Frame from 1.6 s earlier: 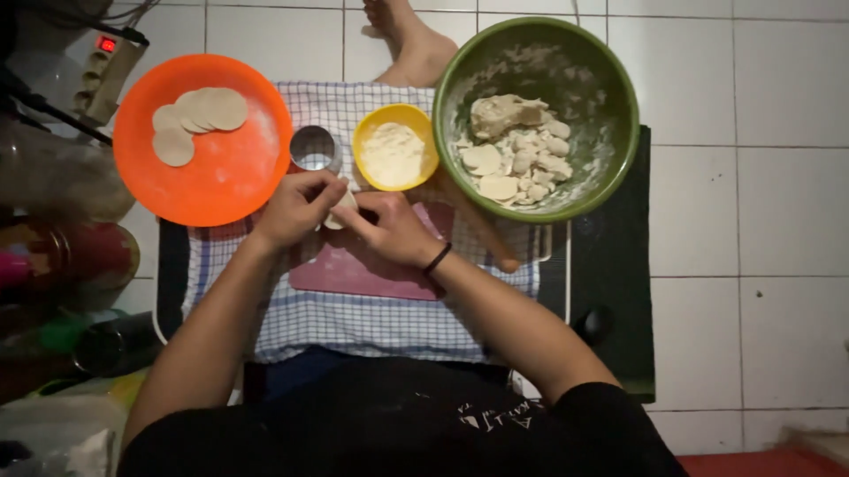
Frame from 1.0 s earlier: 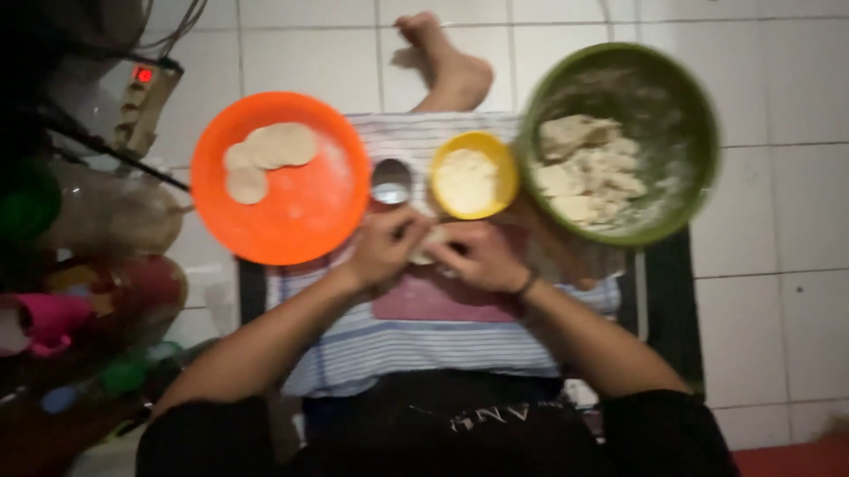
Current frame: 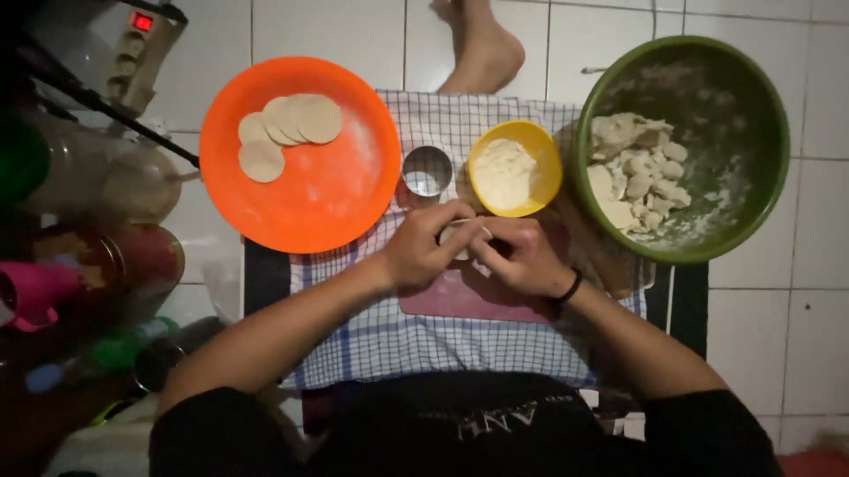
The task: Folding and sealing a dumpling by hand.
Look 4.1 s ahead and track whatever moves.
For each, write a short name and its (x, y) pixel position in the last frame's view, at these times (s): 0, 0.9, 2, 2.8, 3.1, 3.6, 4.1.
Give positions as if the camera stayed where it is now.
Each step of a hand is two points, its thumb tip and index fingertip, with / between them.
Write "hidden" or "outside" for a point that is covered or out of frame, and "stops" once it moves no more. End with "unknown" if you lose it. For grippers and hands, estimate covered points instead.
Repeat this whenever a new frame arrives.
round dumpling wrapper: (463, 236) (416, 287) (487, 285) (487, 301) (478, 293) (481, 287) (494, 284)
left hand: (478, 228)/(479, 227) (418, 270)/(422, 272) (492, 276)/(495, 273) (485, 300)/(491, 285) (390, 322)/(390, 297) (384, 324)/(363, 296) (505, 283)/(496, 285)
right hand: (470, 239)/(479, 256) (418, 298)/(426, 306) (493, 281)/(494, 283) (490, 286)/(486, 282) (488, 287)/(483, 280) (491, 281)/(486, 273) (501, 274)/(493, 267)

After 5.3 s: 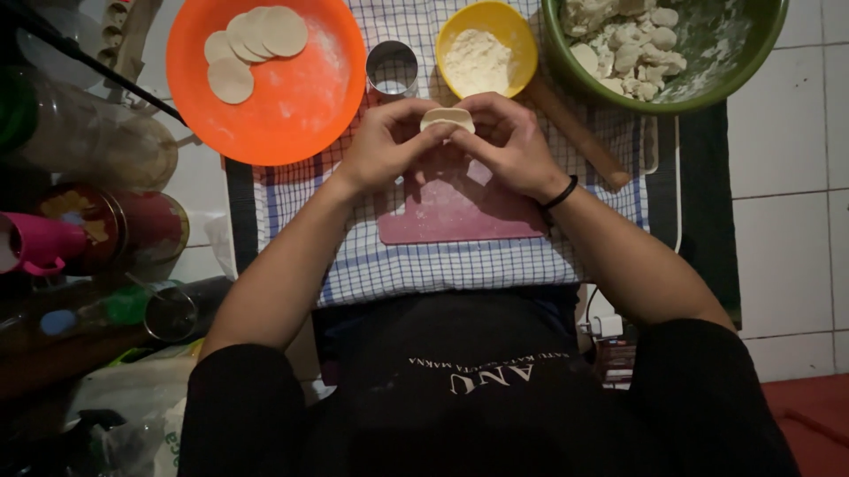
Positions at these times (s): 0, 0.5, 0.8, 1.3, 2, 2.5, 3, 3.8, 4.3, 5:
small yellow bowl of flour: (487, 52) (487, 52) (487, 52) (487, 52) (487, 52) (487, 52) (477, 47) (465, 44) stops
left hand: (448, 129)/(451, 110) (447, 125)/(450, 107) (460, 124)/(459, 117) (452, 130)/(451, 121) (453, 135)/(450, 116) (449, 133)/(448, 118) (449, 136)/(450, 123) (460, 146)/(458, 128) (446, 130)/(446, 104) (446, 118)/(451, 116)
right hand: (452, 136)/(454, 109) (456, 125)/(457, 111) (456, 123)/(457, 111) (459, 127)/(454, 120) (455, 121)/(450, 108) (458, 114)/(463, 87) (496, 97)/(497, 84) (482, 91)/(479, 83) (452, 125)/(449, 104) (458, 116)/(459, 111)

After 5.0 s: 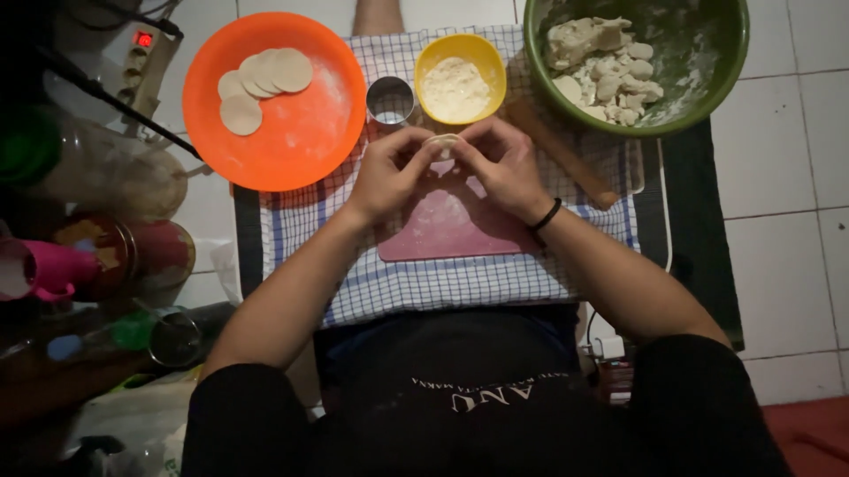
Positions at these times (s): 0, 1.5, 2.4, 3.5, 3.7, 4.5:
round dumpling wrapper: (444, 144) (436, 160) (441, 155) (441, 149) (444, 167) (446, 158)
left hand: (441, 145)/(446, 143) (450, 166)/(448, 166) (440, 154)/(442, 152) (445, 154)/(453, 152) (439, 157)/(439, 161) (442, 152)/(444, 148)
right hand: (453, 142)/(454, 138) (436, 176)/(447, 186) (439, 169)/(460, 195) (439, 170)/(454, 189) (436, 181)/(457, 200) (433, 187)/(452, 190)

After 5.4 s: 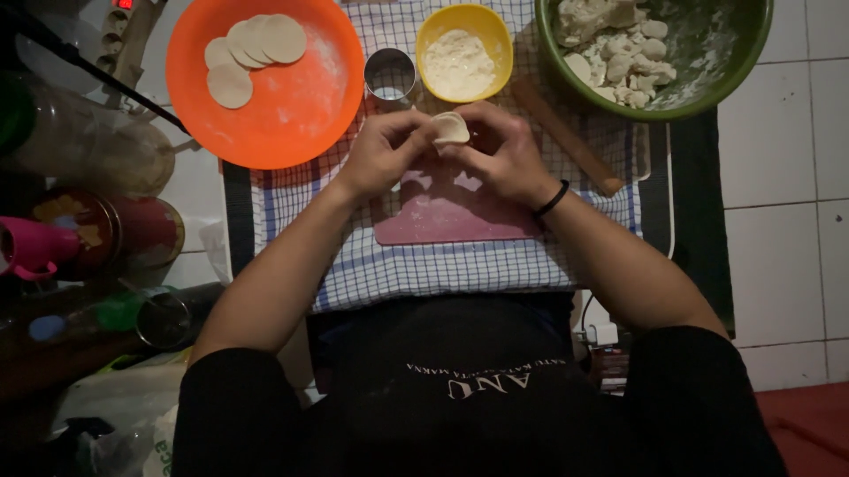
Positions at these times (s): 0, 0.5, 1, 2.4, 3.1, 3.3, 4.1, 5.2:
round dumpling wrapper: (450, 130) (454, 127) (452, 120) (442, 148) stops
left hand: (434, 129)/(442, 136) (435, 130)/(447, 143) (446, 139)/(443, 108) (448, 137)/(449, 144) (443, 128)/(439, 154) (442, 130)/(441, 154) (444, 128)/(443, 150) (444, 127)/(438, 166)
right hand: (439, 151)/(444, 119) (445, 138)/(451, 124) (445, 128)/(450, 123) (448, 140)/(457, 172) (447, 133)/(468, 167) stops

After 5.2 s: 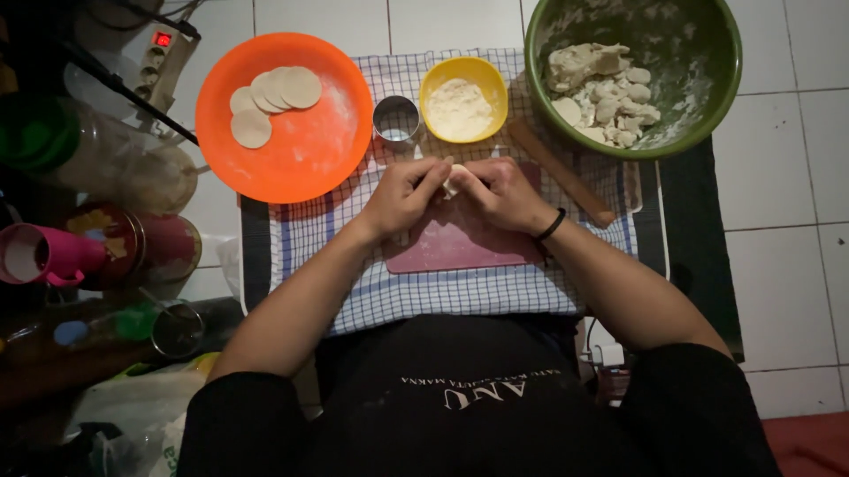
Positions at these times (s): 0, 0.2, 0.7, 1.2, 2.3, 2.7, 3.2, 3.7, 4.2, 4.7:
round dumpling wrapper: (452, 179) (449, 174) (452, 156) (453, 179) (444, 187) (444, 177) (443, 178) (438, 180) (439, 184) (442, 186)
left hand: (451, 164)/(445, 199) (440, 159)/(440, 196) (443, 155)/(447, 169) (450, 181)/(443, 194) (447, 177)/(433, 206) (433, 172)/(425, 203) (446, 179)/(431, 211) (451, 191)/(430, 215) (448, 194)/(429, 216) (443, 179)/(436, 194)
right hand: (454, 172)/(472, 199) (464, 170)/(469, 202) (455, 168)/(462, 184) (458, 188)/(453, 194) (455, 180)/(459, 206) (447, 193)/(469, 212) (445, 195)/(459, 212) (447, 199)/(458, 208) (446, 201)/(458, 209) (438, 206)/(455, 218)

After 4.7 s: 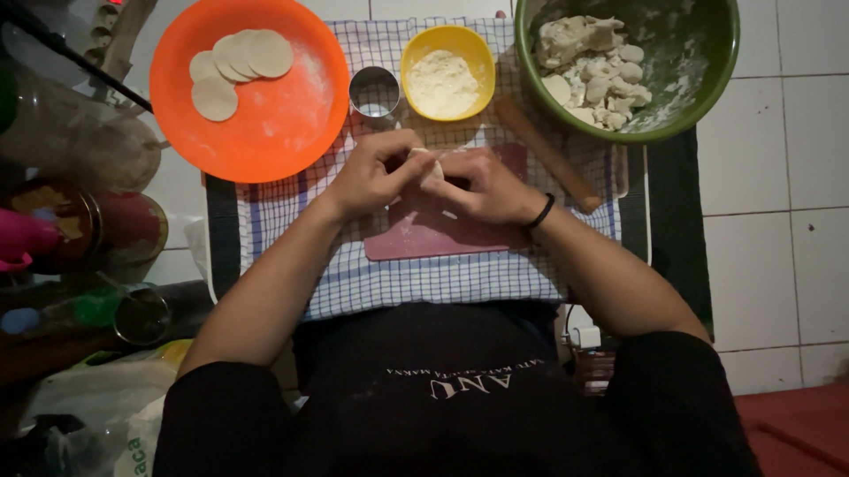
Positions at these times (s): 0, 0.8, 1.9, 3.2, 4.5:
left hand: (430, 155)/(422, 171) (432, 163)/(428, 165) (432, 161)/(436, 159) (427, 144)/(434, 135) (430, 148)/(437, 144)
right hand: (424, 184)/(442, 196) (423, 173)/(448, 196) (435, 162)/(458, 191) (425, 175)/(457, 189) (434, 162)/(456, 190)

